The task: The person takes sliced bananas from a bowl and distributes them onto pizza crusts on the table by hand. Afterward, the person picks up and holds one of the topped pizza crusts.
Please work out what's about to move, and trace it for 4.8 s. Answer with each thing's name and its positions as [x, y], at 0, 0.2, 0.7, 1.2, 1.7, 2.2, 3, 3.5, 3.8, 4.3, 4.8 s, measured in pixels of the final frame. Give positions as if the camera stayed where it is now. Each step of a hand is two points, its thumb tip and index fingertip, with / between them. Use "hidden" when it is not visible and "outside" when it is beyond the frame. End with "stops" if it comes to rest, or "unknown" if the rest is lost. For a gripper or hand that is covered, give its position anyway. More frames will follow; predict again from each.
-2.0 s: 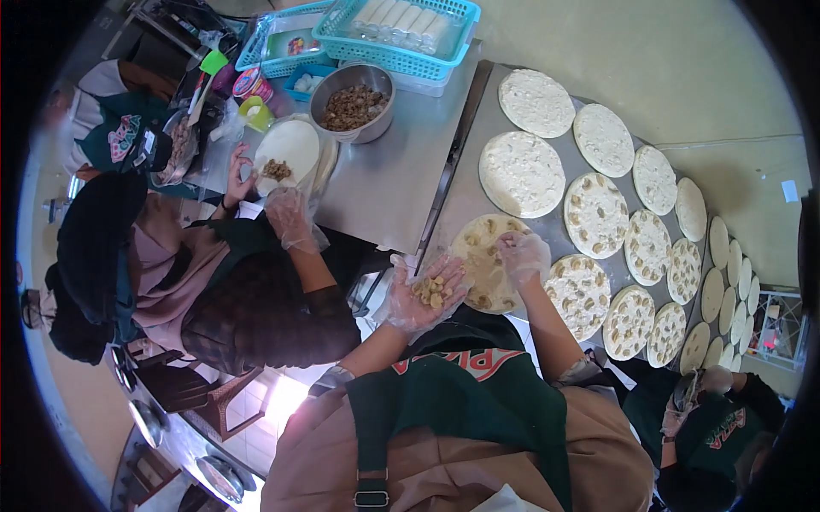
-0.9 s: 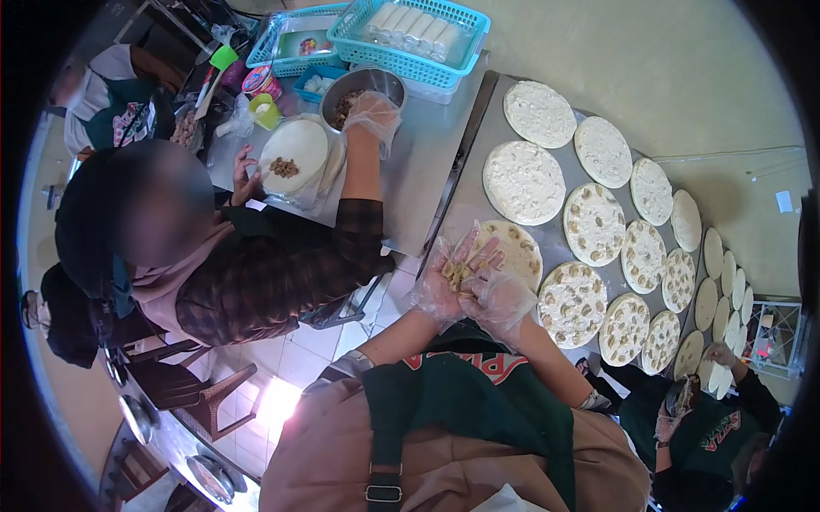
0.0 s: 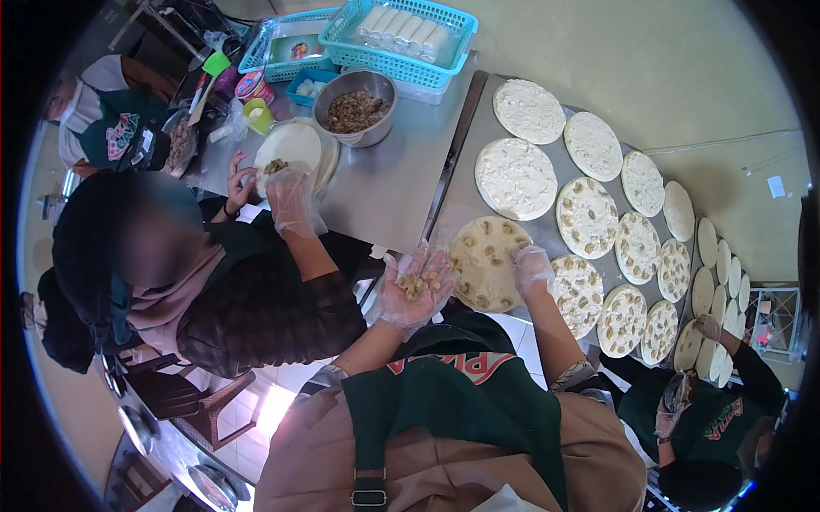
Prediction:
handful of banana slices: [416, 284] [419, 284] [432, 282] [445, 282] [453, 280] [436, 287] [420, 308] [430, 303] [442, 291] [449, 293] [450, 292]
left hand: [391, 256]/[426, 247] [394, 254]/[430, 244] [410, 251]/[447, 241] [438, 253]/[470, 240] [441, 248]/[476, 238] [420, 258]/[452, 250] [394, 279]/[432, 271] [403, 271]/[442, 264] [420, 261]/[462, 256] [426, 260]/[470, 252] [425, 260]/[473, 253]
right hand: [510, 254]/[515, 254] [509, 253]/[514, 254] [490, 272]/[492, 266] [469, 288]/[466, 275] [490, 275]/[482, 268] [512, 275]/[505, 264] [511, 269]/[516, 266] [528, 267]/[526, 260] [512, 285]/[505, 265] [479, 304]/[472, 293] [479, 296]/[472, 285]

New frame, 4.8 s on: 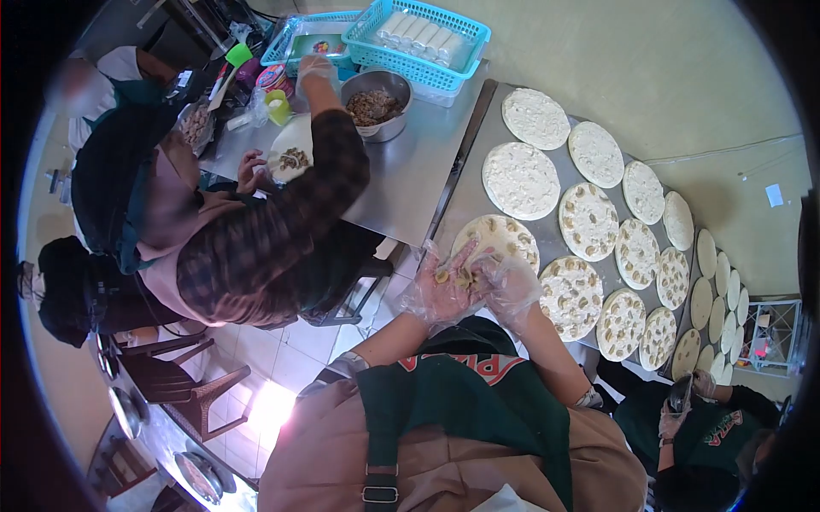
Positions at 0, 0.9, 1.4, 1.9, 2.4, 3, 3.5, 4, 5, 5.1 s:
handful of banana slices: [455, 276] [458, 291] [448, 285] [451, 281] [455, 282] [452, 288] [448, 288] [446, 289] [434, 285] [438, 283]
left hand: [433, 244]/[479, 240] [427, 261]/[465, 259] [412, 256]/[452, 253] [412, 251]/[459, 249] [416, 251]/[468, 252] [419, 252]/[470, 259] [426, 269]/[460, 276] [417, 266]/[450, 270] [396, 263]/[437, 264] [398, 260]/[440, 261]
right hand: [483, 279]/[478, 269] [481, 273]/[478, 266] [501, 276]/[504, 274] [470, 279]/[469, 268] [468, 277]/[462, 269] [466, 285]/[465, 269] [449, 304]/[451, 292] [485, 272]/[484, 271] [490, 279]/[487, 272] [483, 279]/[479, 271]

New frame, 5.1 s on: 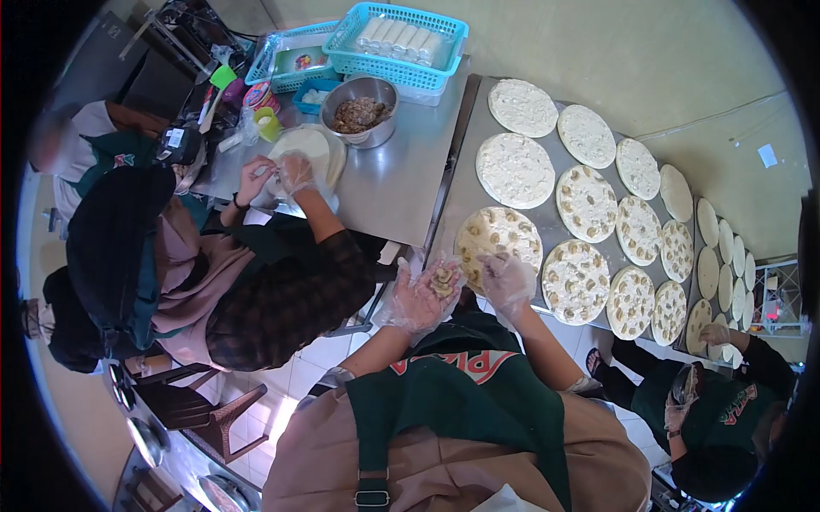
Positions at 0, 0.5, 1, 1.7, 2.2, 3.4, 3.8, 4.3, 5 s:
handful of banana slices: [443, 280] hidden hidden [592, 246] [588, 229] hidden hidden hidden hidden
left hand: [402, 262]/[443, 259] [425, 256]/[465, 256] [505, 270]/[516, 267] [561, 216]/[592, 225] [554, 204]/[579, 207] unknown
right hand: [488, 271]/[483, 264] [460, 290]/[459, 268] [516, 277]/[515, 269] [602, 244]/[599, 238] [584, 231]/[581, 228] [584, 177]/[577, 170] [553, 184]/[550, 183] [563, 168]/[559, 159] [547, 164]/[546, 158]

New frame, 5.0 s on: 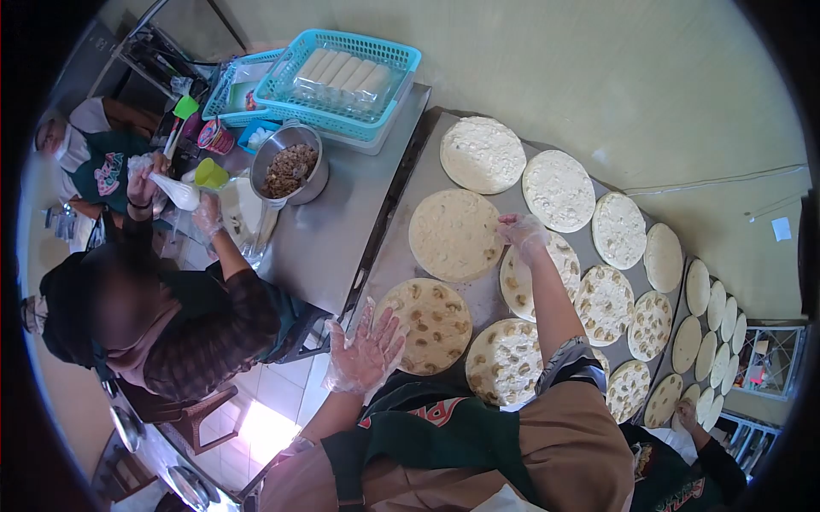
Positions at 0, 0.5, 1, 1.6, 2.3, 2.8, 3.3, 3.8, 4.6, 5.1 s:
right hand: [498, 229]/[498, 220] [502, 216]/[503, 220] [518, 219]/[512, 213] [564, 253]/[565, 251] [554, 254]/[560, 255] [572, 378]/[572, 373] [462, 509]/[464, 503] outside [628, 488]/[641, 483] [632, 459]/[634, 455]

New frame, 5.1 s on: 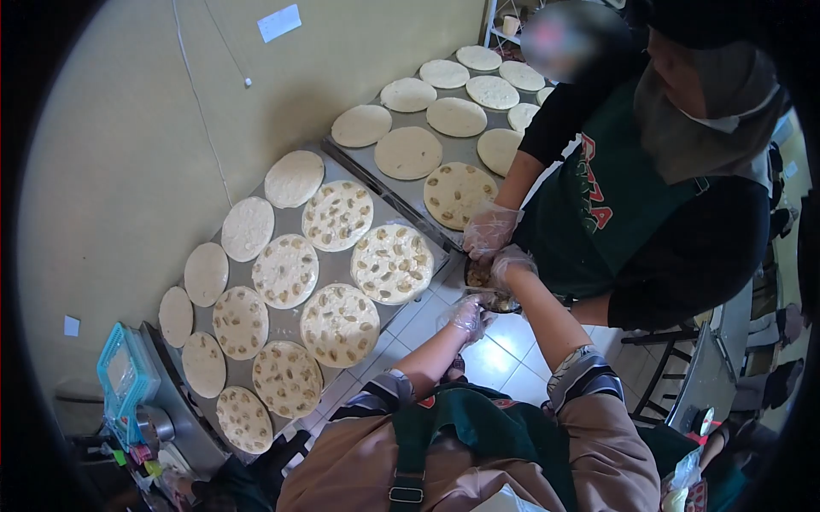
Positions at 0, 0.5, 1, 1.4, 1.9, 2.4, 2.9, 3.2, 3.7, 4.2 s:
handful of banana slices: hidden hidden [502, 256] [486, 280] [354, 395] [256, 462] [236, 432] [229, 413] [220, 425] [217, 434]
left hand: [483, 294]/[486, 294] [490, 294]/[484, 280] [490, 298]/[477, 282] [442, 290]/[434, 281] [298, 381]/[305, 365] [244, 449]/[247, 438] [221, 429]/[219, 419] [217, 411]/[215, 402] [208, 421]/[208, 413] [205, 429]/[205, 421]
right hand: [498, 265]/[500, 256] [492, 274]/[492, 265] [498, 261]/[496, 258] [477, 272]/[473, 263] [317, 399]/[312, 389] [245, 464]/[243, 463] [211, 416]/[204, 409] [208, 381]/[205, 374] [242, 308]/[246, 304] [240, 300]/[244, 297]

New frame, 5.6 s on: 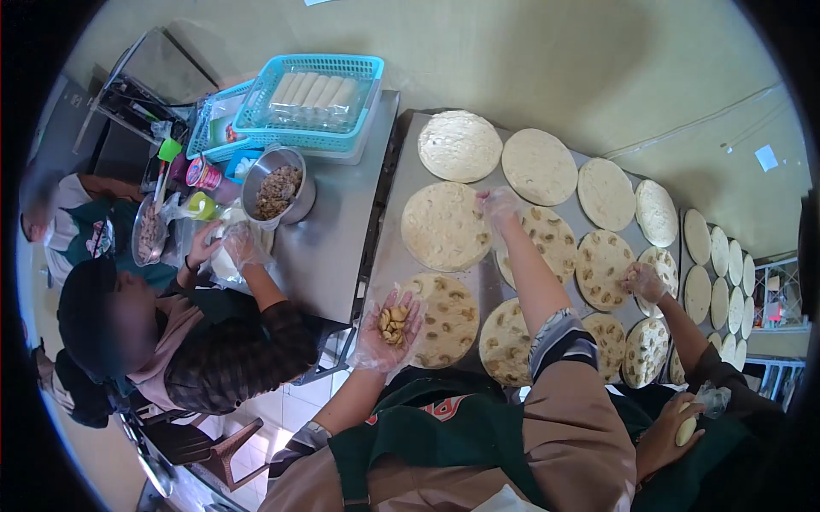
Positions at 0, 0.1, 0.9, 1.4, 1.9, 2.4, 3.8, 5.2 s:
handful of banana slices: [393, 324] [388, 321] [404, 294] [421, 307] [424, 323] [408, 311] [379, 322] [366, 329]
left hand: [374, 302]/[395, 291] [368, 300]/[390, 288] [393, 267]/[415, 262] [415, 280]/[430, 281] [436, 296]/[442, 288] [408, 282]/[418, 283] [377, 297]/[386, 292] [364, 305]/[374, 300]
right hand: [477, 204]/[479, 202] [470, 196]/[470, 195] [414, 284]/[404, 271] [436, 289]/[430, 282] [436, 302]/[435, 295] [449, 245]/[448, 243] [473, 188]/[471, 187] [425, 218]/[428, 213]

